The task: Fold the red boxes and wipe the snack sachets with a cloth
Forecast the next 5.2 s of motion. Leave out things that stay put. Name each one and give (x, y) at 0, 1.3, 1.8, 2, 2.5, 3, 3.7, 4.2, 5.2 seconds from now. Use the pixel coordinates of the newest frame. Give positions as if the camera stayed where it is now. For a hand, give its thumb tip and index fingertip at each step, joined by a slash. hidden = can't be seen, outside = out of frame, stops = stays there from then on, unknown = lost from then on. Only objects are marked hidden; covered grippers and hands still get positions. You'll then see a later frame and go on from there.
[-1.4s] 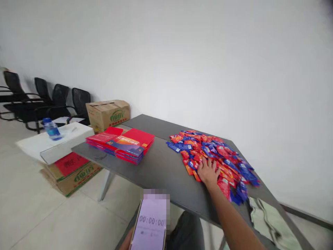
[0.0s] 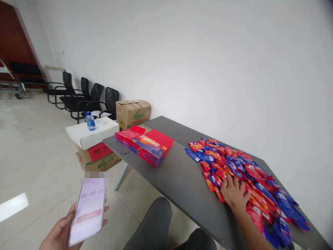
smartphone: (88, 210) hidden (85, 133) stops
pile of red and blue snack sachets: (242, 181) (242, 181) (242, 181) (242, 181) (242, 181) (235, 183) (238, 180) (243, 181) (231, 151)

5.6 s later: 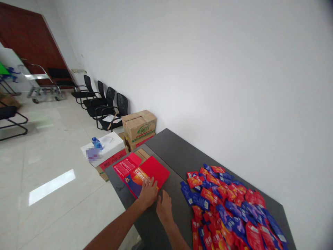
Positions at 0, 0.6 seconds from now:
left hand: (157, 189)/(157, 181) (149, 189)/(153, 180)
right hand: (160, 197)/(161, 191) (155, 185)/(155, 186)

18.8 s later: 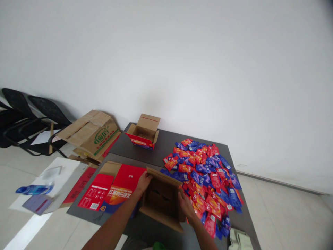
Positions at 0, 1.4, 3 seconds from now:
red cardboard box: (162, 199) (165, 201) (162, 206)
left hand: (152, 176)/(152, 173) (148, 195)/(152, 175) (153, 230)/(157, 215)

